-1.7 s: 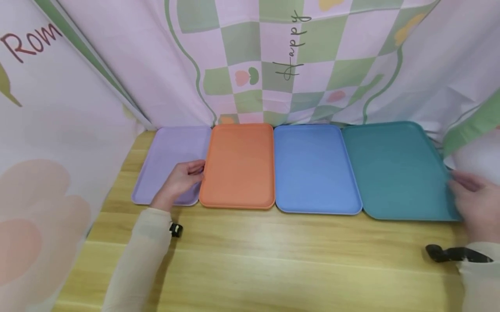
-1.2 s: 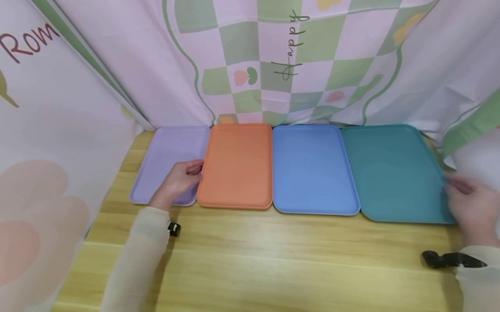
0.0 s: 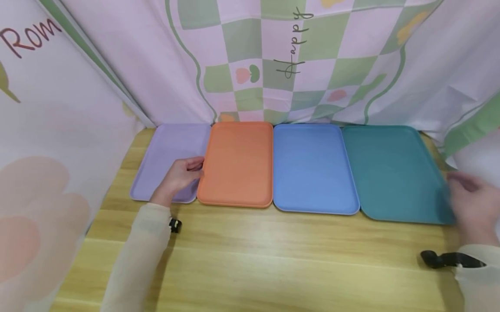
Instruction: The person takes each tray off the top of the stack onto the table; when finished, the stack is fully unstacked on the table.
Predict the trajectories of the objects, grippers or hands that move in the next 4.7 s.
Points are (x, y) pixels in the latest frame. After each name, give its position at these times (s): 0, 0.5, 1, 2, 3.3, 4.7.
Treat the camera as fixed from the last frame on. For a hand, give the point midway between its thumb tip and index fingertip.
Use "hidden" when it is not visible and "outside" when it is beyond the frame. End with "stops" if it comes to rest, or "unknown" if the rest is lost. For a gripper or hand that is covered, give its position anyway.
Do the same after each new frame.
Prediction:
right hand: (460, 174) (419, 165) (376, 159) (313, 155) (283, 161) (290, 159)

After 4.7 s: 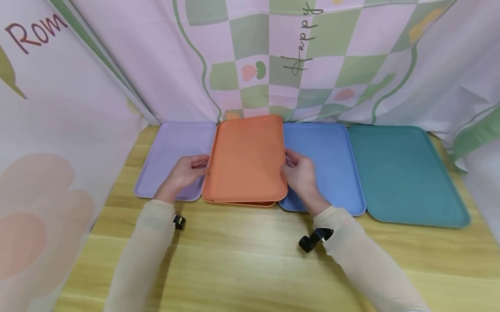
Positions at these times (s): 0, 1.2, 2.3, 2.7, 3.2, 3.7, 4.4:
orange tray: (248, 160) (272, 161) (296, 167) (297, 177) (290, 198) (285, 220) (281, 244)
right hand: (296, 157) (317, 160) (343, 160) (344, 162) (331, 170) (318, 181) (302, 198)

